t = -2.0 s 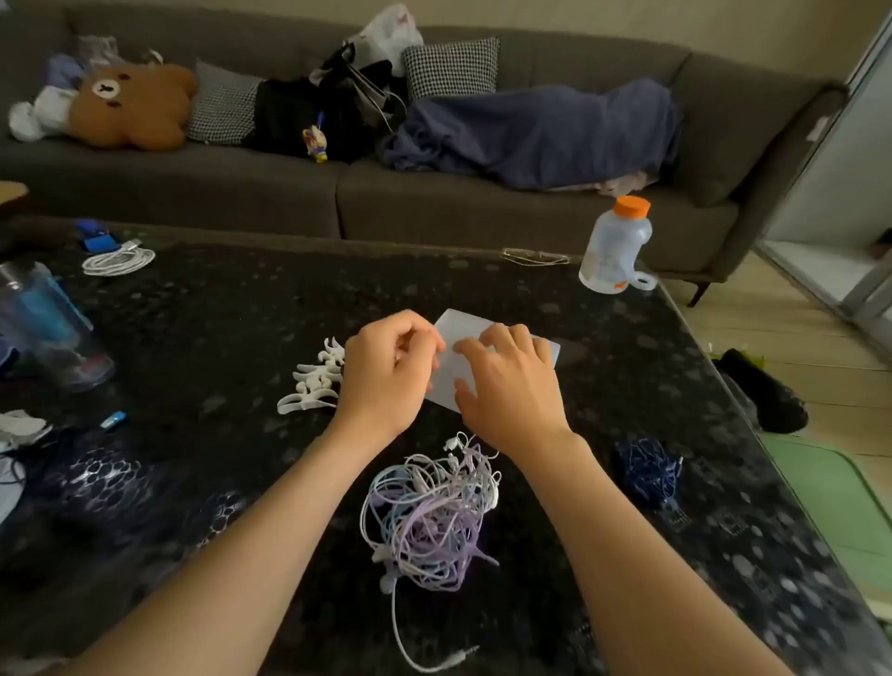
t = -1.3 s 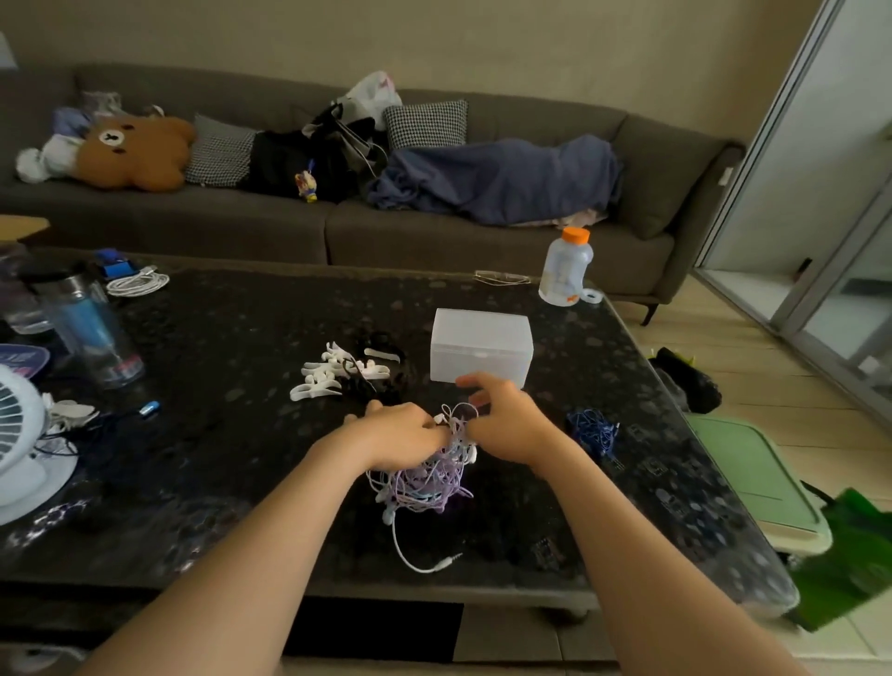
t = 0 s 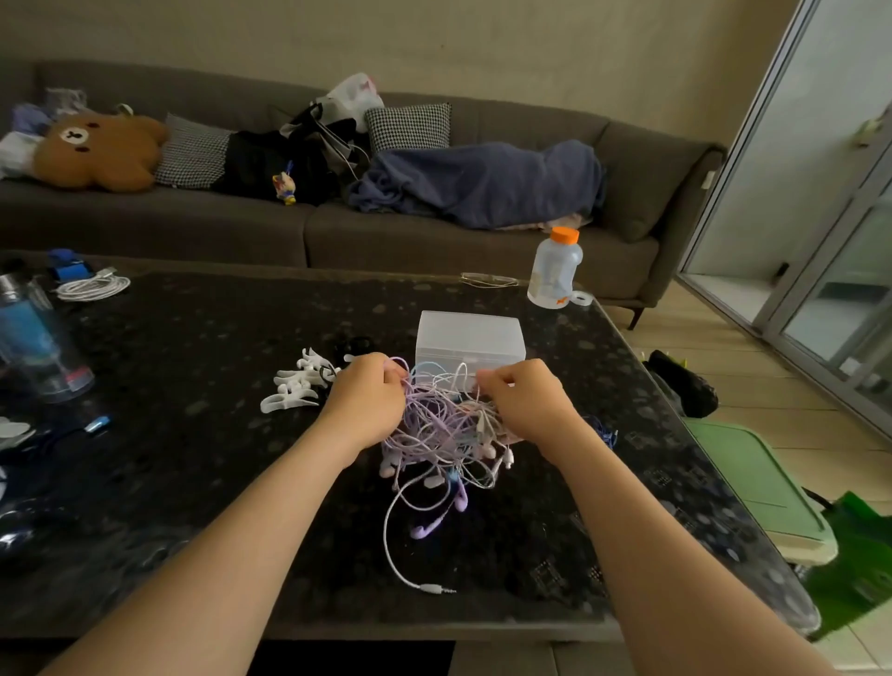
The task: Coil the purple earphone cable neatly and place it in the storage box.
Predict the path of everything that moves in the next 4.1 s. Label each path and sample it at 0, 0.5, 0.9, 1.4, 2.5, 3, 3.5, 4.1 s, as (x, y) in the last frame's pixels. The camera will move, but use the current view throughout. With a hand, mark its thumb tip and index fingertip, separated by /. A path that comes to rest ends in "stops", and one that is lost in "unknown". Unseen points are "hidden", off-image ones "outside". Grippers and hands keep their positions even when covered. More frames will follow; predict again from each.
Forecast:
tangled bundle of earphones: (443, 429) (436, 414) (424, 434) (405, 447) (404, 453) (406, 451) stops
purple earphone cable: (429, 425) (422, 414) (413, 423) (400, 433) (401, 439) (405, 433) (413, 409) (468, 420)
left hand: (387, 370)/(405, 376) (384, 361)/(386, 390) (396, 367)/(397, 391) (388, 360)/(381, 396) (400, 390)/(412, 388) (394, 389)/(399, 381) (364, 393)/(390, 397) (364, 398)/(394, 410)
right hand: (483, 369)/(487, 404) (493, 362)/(485, 372) (484, 394)/(474, 382) (429, 433)/(413, 411) (407, 430)/(415, 444) (417, 429)/(411, 438) (441, 364)/(432, 389) (509, 348)/(499, 365)

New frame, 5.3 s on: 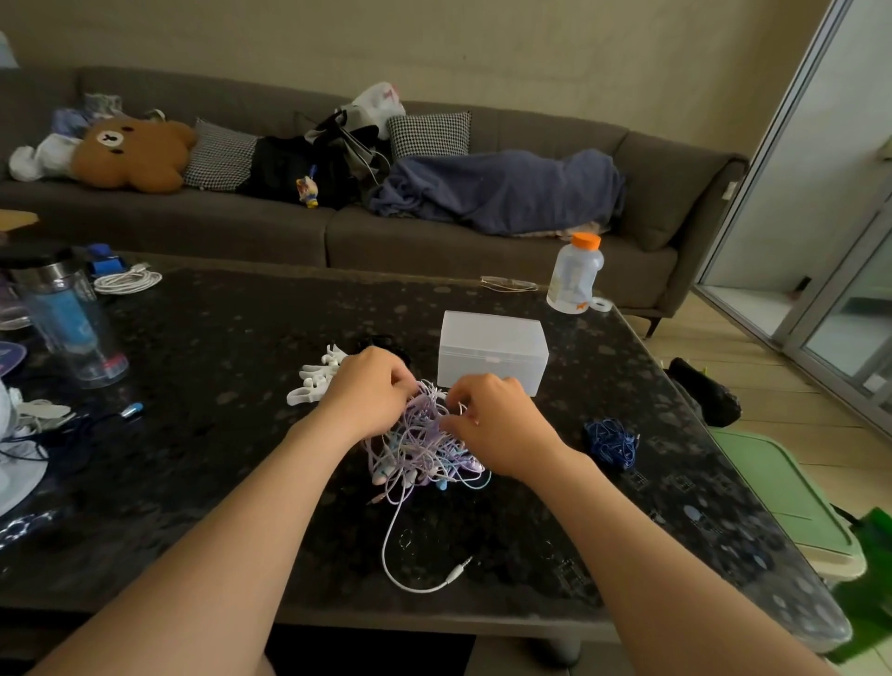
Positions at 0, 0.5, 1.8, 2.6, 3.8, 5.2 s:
tangled bundle of earphones: (422, 443) (435, 436) (442, 446) (459, 444) (445, 445) (465, 443)
purple earphone cable: (425, 425) (437, 409) (459, 385) (480, 330) (474, 501) (559, 488)
left hand: (400, 383)/(408, 405) (426, 366)/(457, 377) (449, 318)/(459, 348) (424, 366)/(425, 379) (435, 366)/(427, 368) (441, 435)/(467, 396)
right hand: (438, 415)/(447, 402) (461, 405)/(444, 362) (461, 397)/(472, 395) (585, 270)/(572, 278) (476, 380)/(468, 402) (501, 430)/(473, 430)

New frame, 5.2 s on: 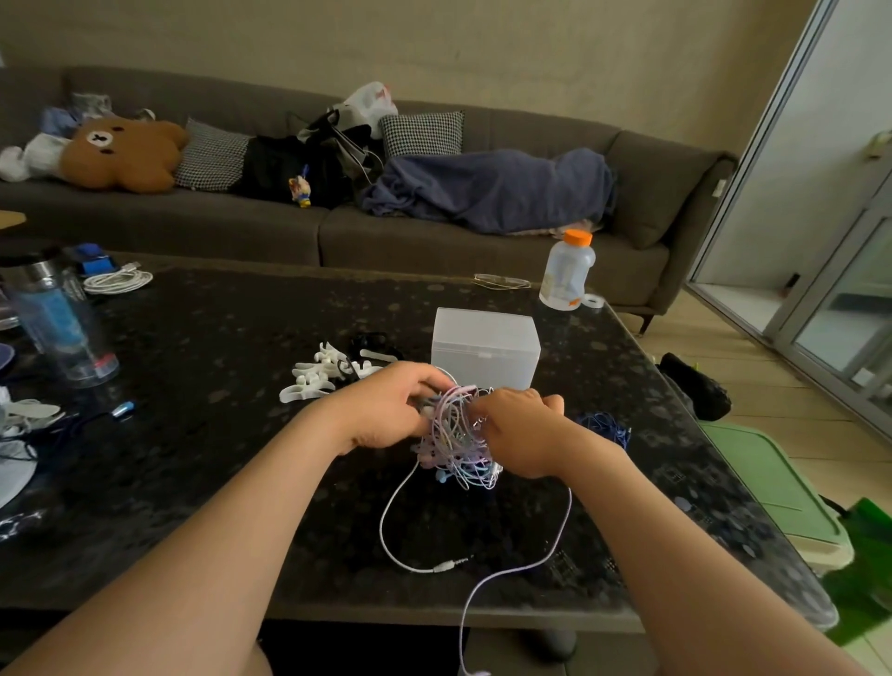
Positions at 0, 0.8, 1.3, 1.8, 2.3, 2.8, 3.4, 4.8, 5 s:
tangled bundle of earphones: (457, 438) (446, 420) (458, 411) (459, 411) (474, 411) (497, 414) (500, 420) (486, 446) (473, 466)
purple earphone cable: (551, 481) (523, 454) (519, 439) (517, 439) (506, 425) (490, 410) (494, 423) (486, 442) (461, 410)
left hand: (433, 429)/(459, 390) (429, 347)/(443, 329) (433, 364)/(433, 348) (425, 332)/(416, 340) (426, 321)/(426, 326) (384, 344)/(391, 337) (434, 384)/(402, 421) (469, 308)/(457, 330) (470, 290)/(465, 320)
right hand: (493, 424)/(466, 424) (431, 408)/(431, 420) (471, 382)/(459, 392) (487, 381)/(476, 400) (506, 371)/(505, 392) (522, 382)/(515, 386) (543, 405)/(513, 351) (474, 395)/(469, 347) (464, 386)/(491, 323)

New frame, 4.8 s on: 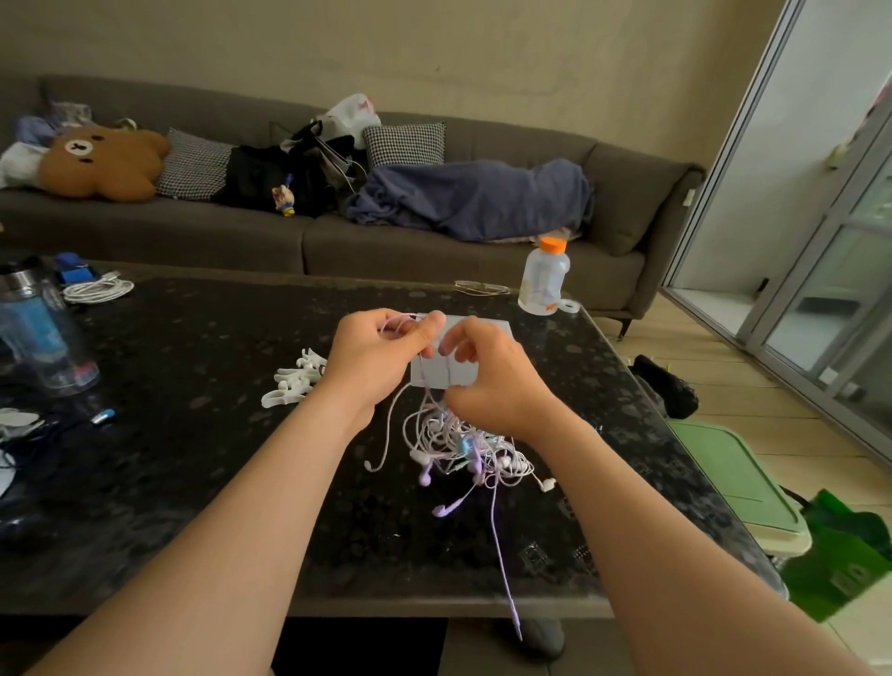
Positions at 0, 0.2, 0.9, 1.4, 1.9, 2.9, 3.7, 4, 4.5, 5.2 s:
tangled bundle of earphones: (460, 443) (446, 462) (445, 455) (449, 435) (400, 450) (396, 442) (387, 455) (393, 443) (395, 441) (395, 450)
purple earphone cable: (460, 439) (435, 408) (424, 370) (447, 322) (501, 316) (443, 371) (424, 362) (426, 363) (439, 382) (440, 390)
left hand: (442, 312)/(431, 333) (441, 295)/(438, 324) (431, 268)/(445, 260) (463, 280)/(496, 319) (435, 356)/(443, 392) (414, 330)/(419, 362) (371, 432)/(389, 389) (366, 403)/(386, 364) (369, 399)/(392, 366) (375, 415)/(404, 376)
right hand: (449, 394)/(443, 349) (437, 385)/(463, 326) (423, 380)/(419, 379) (471, 300)/(450, 311) (547, 253)/(520, 270) (466, 382)/(490, 347) (389, 421)/(421, 413) (415, 411)/(411, 398) (428, 393)/(418, 395) (442, 407)/(408, 414)

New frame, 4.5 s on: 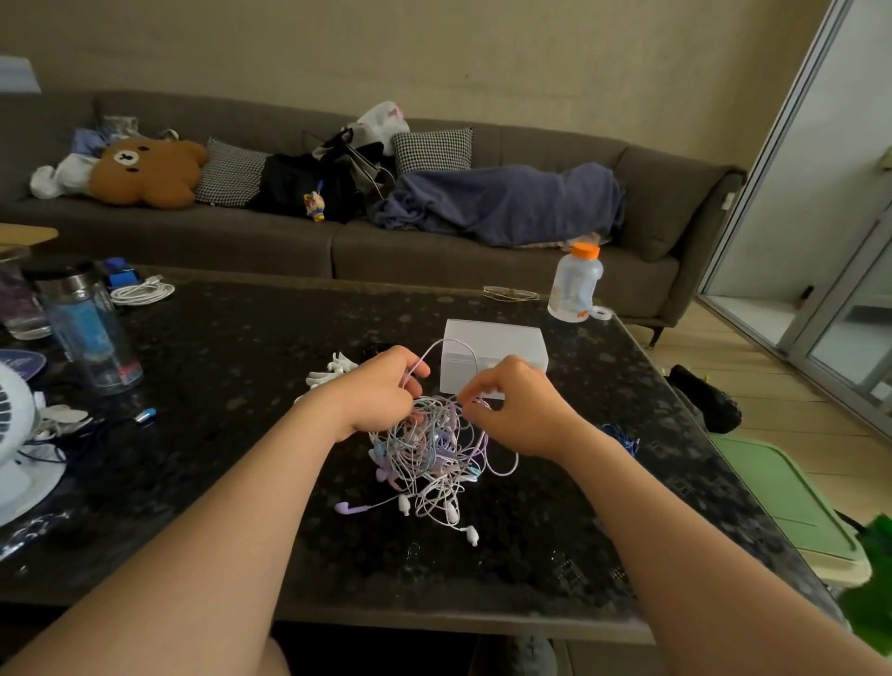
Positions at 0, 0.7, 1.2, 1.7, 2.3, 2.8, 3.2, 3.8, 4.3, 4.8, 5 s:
tangled bundle of earphones: (426, 449) (426, 458) (428, 461) (428, 450) (431, 456) (431, 443) (434, 445) (427, 444) (429, 448) (428, 470) (427, 466)
purple earphone cable: (471, 390) (472, 398) (473, 399) (472, 406) (472, 417) (473, 411) (483, 437) (476, 415) (482, 442) (489, 396) (503, 382)
left hand: (401, 405)/(424, 373) (407, 422)/(435, 383) (426, 440)/(435, 391) (397, 413)/(430, 378) (421, 415)/(447, 376) (431, 385)/(456, 351) (452, 388)/(452, 354) (428, 374)/(439, 392) (422, 380)/(440, 401) (459, 423)/(487, 433) (474, 404)/(481, 418)
right hand: (461, 401)/(450, 403) (474, 416)/(439, 421) (472, 436)/(440, 423) (455, 412)/(471, 432) (435, 417)/(431, 415) (434, 397)/(437, 389) (485, 356)/(475, 361) (485, 357)/(492, 339) (465, 336)/(461, 373) (529, 280)/(553, 222) (559, 303)/(591, 226)

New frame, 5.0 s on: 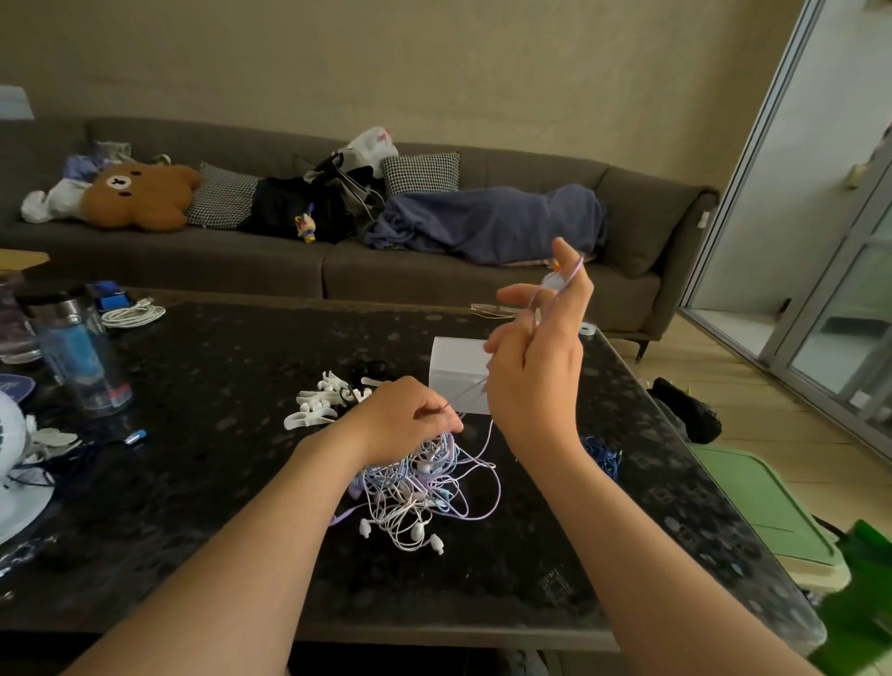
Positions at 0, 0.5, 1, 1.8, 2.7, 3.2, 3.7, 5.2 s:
tangled bundle of earphones: (414, 481) (413, 467) (410, 476) (419, 480) (424, 473) (427, 467) (437, 438) (428, 470)
purple earphone cable: (485, 397) (471, 404) (516, 396) (523, 469) (510, 504) (518, 474) (509, 443) (556, 518)
left hand: (459, 419)/(466, 433) (459, 355)/(461, 385) (411, 420)/(424, 434) (488, 394)/(505, 411) (428, 481)/(428, 422) (430, 473)/(426, 424) (430, 456)/(415, 415) (422, 417)/(435, 409)
right hand: (535, 321)/(562, 250) (482, 322)/(480, 355) (598, 289)/(596, 281) (537, 419)/(550, 408) (485, 490)/(471, 456) (459, 389)/(460, 404) (535, 291)/(510, 303) (490, 421)/(527, 375)

